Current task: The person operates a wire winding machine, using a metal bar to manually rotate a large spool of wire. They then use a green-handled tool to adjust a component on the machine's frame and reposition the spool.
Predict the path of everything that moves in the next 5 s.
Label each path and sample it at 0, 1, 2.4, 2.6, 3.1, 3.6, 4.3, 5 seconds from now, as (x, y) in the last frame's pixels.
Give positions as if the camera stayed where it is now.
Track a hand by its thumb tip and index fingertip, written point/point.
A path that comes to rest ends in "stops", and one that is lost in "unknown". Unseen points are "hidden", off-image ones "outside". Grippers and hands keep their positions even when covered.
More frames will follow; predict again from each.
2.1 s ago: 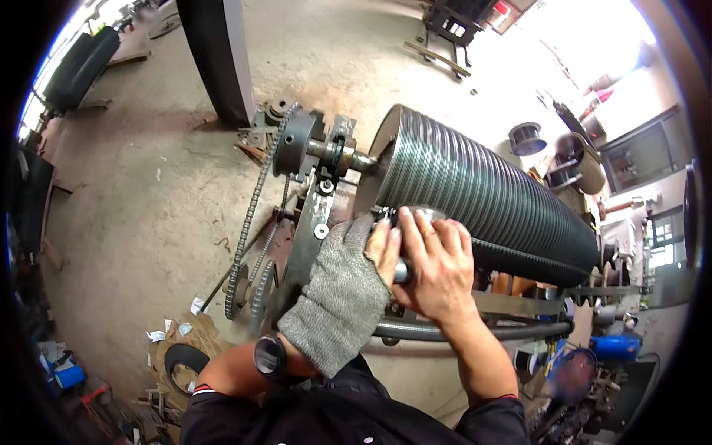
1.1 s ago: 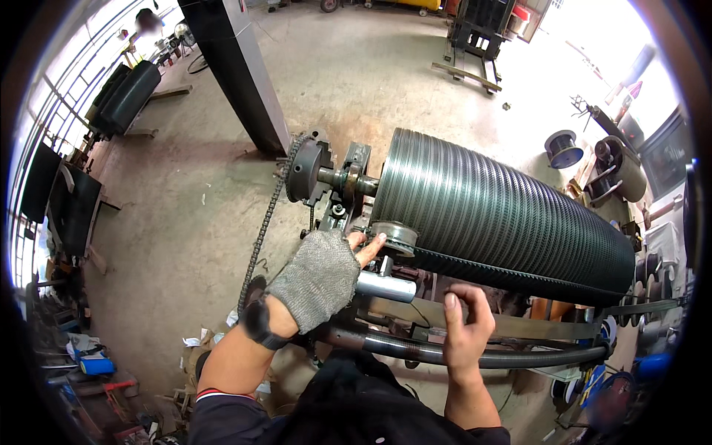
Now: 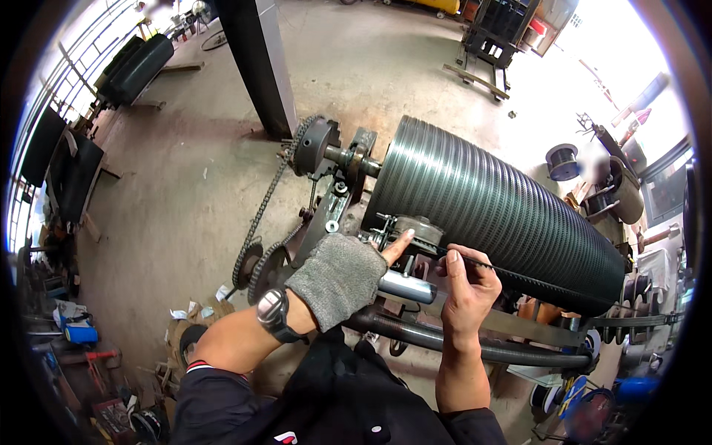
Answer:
wire guide carriage with pulley and metal handle: (405, 265) (433, 311) (427, 310) (427, 310) (429, 309) (431, 311) (430, 316) (422, 319)
serrated metal wire strip: (463, 258) (499, 337) (482, 326) (484, 327) (486, 327) (488, 332) (495, 346) (478, 348)
left hand: (367, 271)/(406, 233) (420, 331)/(452, 294) (426, 342)/(455, 304) (427, 343)/(454, 306) (430, 343)/(455, 307) (434, 346)/(455, 310) (402, 340)/(440, 309) (383, 336)/(424, 304)
right hand: (452, 254)/(451, 249) (442, 240)/(453, 263) (425, 253)/(427, 265) (425, 253)/(427, 264) (425, 254)/(429, 264) (422, 254)/(426, 267) (388, 189)/(399, 156) (414, 202)/(421, 170)

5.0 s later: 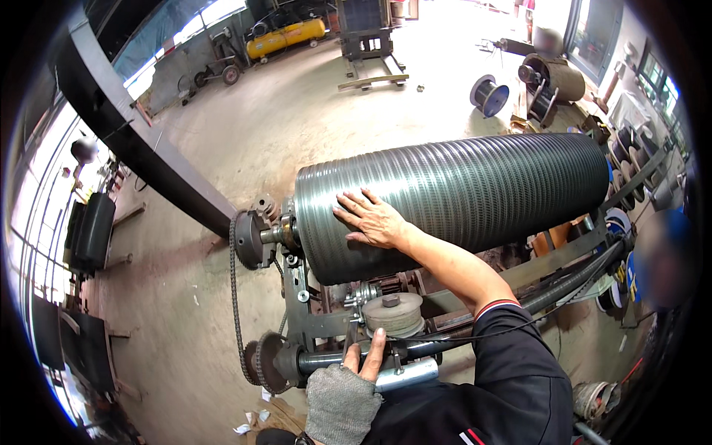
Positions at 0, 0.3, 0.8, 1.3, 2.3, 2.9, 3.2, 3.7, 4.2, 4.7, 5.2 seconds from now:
wire guide carriage with pulley and metal handle: (392, 343) (389, 343) (388, 336) (417, 333) (498, 284) (567, 255) (587, 241) (629, 224) (626, 225) (625, 227) (622, 232)
serrated metal wire strip: (467, 338) (461, 338) (481, 322) (446, 316) (656, 256) (664, 222) (592, 224) (630, 226) (640, 231) (638, 237) (635, 249)
left hand: (368, 373)/(380, 331) (359, 374)/(373, 329) (355, 365)/(365, 318) (382, 362)/(401, 310) (473, 312)/(491, 258) (554, 283)/(565, 235) (578, 268)/(587, 220) (618, 252)/(620, 215) (625, 248)/(624, 216) (625, 251)/(621, 219) (621, 261)/(615, 227)
right hand: (348, 238)/(336, 208) (372, 231)/(361, 201) (481, 223)/(488, 195) (643, 291)/(639, 235) unknown

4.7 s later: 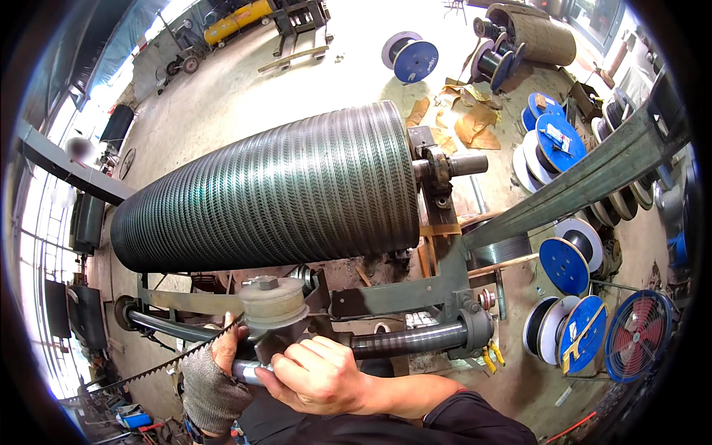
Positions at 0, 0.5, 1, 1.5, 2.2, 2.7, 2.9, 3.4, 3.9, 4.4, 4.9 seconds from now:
wire guide carriage with pulley and metal handle: (278, 332) (272, 337) (272, 333) (279, 337) (279, 343) (283, 340) (274, 345) (279, 339) (289, 340) (293, 340) (296, 343)
serrated metal wire strip: (178, 358) (178, 367) (170, 358) (176, 359) (174, 366) (179, 363) (172, 372) (167, 362) (184, 364) (181, 362) (187, 371)
left hand: (258, 368)/(228, 315) (258, 374)/(222, 319) (254, 362)/(227, 309) (259, 370)/(228, 315) (262, 375)/(231, 343) (244, 359)/(236, 336) (238, 363)/(225, 338) (239, 364)/(212, 316) (256, 373)/(228, 321) (274, 377)/(229, 319) (263, 373)/(238, 326)
right hand: (265, 369)/(285, 371) (269, 374)/(278, 367) (269, 369)/(278, 360) (269, 376)/(280, 367) (268, 385)/(282, 379) (275, 383)/(287, 378) (271, 388)/(282, 381) (272, 384)/(286, 378) (279, 383)/(292, 377) (285, 379)/(299, 378) (290, 376)/(300, 377)

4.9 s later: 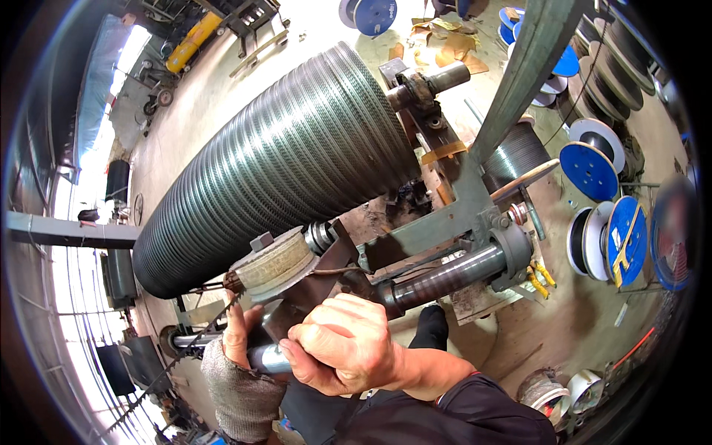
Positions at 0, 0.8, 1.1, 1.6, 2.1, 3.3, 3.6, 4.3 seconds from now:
wire guide carriage with pulley and metal handle: (291, 298) (292, 287) (296, 292) (299, 300) (300, 297) (307, 290) (324, 287) (347, 276)
serrated metal wire strip: (184, 354) (187, 338) (192, 344) (188, 357) (192, 348) (191, 349) (200, 352) (217, 340)
left hand: (271, 345)/(227, 292) (282, 343)/(227, 287) (284, 346)/(230, 290) (297, 353)/(227, 294) (279, 341)/(227, 289) (292, 347)/(234, 288) (313, 346)/(241, 289) (324, 334)/(256, 273)
right hand: (288, 338)/(299, 337) (285, 332)/(313, 336) (294, 343)/(302, 332) (299, 343)/(308, 341) (303, 338)/(312, 338) (305, 342)/(315, 334) (326, 345)/(337, 332) (358, 334)/(366, 319)

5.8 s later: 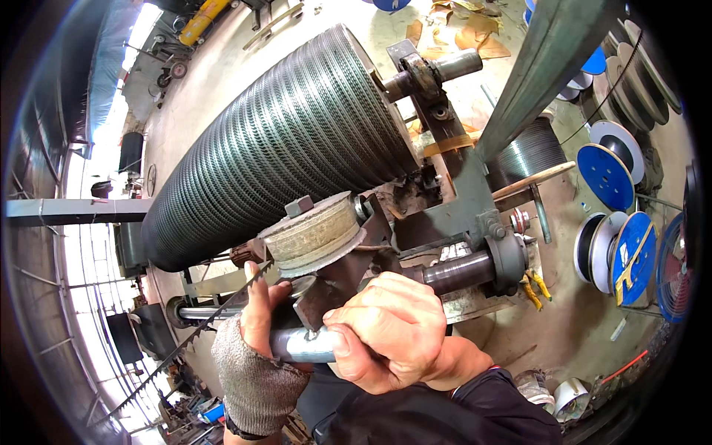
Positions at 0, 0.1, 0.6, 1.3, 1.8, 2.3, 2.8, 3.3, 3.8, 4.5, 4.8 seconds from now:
wire guide carriage with pulley and metal handle: (325, 278) (326, 274) (327, 272) (346, 316) (344, 321) (346, 302) (338, 285) (340, 271) (343, 287) (354, 298) (360, 302)
serrated metal wire strip: (206, 325) (200, 323) (195, 318) (219, 380) (219, 379) (212, 348) (198, 338) (205, 315) (228, 343) (239, 354) (243, 358)
left hand: (312, 331)/(251, 265) (307, 329)/(252, 264) (321, 333)/(242, 263) (324, 360)/(259, 304) (342, 365)/(245, 314) (342, 353)/(241, 284) (327, 333)/(254, 267) (333, 328)/(263, 251) (337, 342)/(271, 279) (345, 351)/(276, 291) (352, 356)/(275, 297)
right hand: (338, 326)/(338, 319) (333, 327)/(341, 321) (330, 324)/(348, 325) (352, 364)/(367, 366) (357, 372)/(372, 372) (355, 352)/(371, 354) (352, 324)/(359, 328) (354, 312)/(364, 315) (372, 329)/(376, 333) (387, 348)/(387, 344) (389, 351)/(390, 351)

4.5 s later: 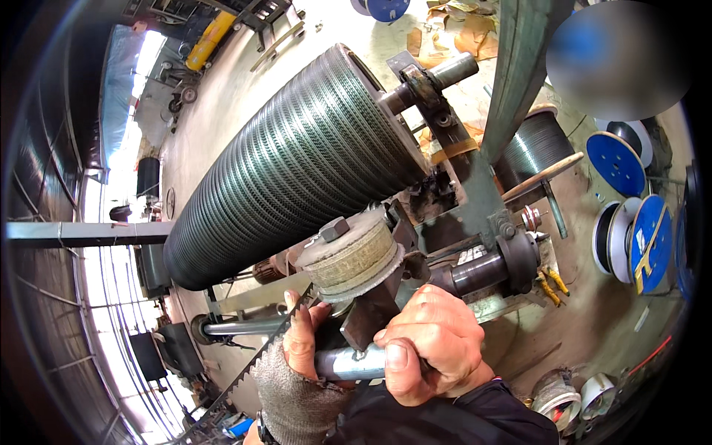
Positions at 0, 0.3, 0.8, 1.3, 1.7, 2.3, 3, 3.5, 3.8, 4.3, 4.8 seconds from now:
wire guide carriage with pulley and metal handle: (363, 298) (368, 302) (368, 301) (379, 333) (384, 333) (376, 308) (373, 289) (373, 290) (374, 296) (378, 300) (414, 264)
serrated metal wire strip: (259, 354) (263, 358) (262, 352) (295, 382) (283, 384) (264, 363) (247, 350) (250, 349) (257, 362) (264, 368) (250, 343)
left hand: (359, 351)/(292, 295) (366, 356)/(291, 300) (357, 354)/(294, 297) (327, 345)/(346, 310) (321, 366)/(328, 316) (376, 366)/(291, 314) (369, 349)/(288, 287) (369, 351)/(289, 286) (358, 347)/(309, 294) (375, 357)/(311, 290) (404, 338)/(309, 262)
right hand: (392, 341)/(391, 337) (394, 345)/(394, 344) (387, 348)/(395, 343) (407, 374)/(410, 371) (400, 378)/(409, 376) (391, 362)/(402, 355) (385, 340)/(396, 334) (386, 341)/(398, 333) (391, 346)/(400, 340) (399, 344)/(406, 338) (435, 303)/(446, 302)

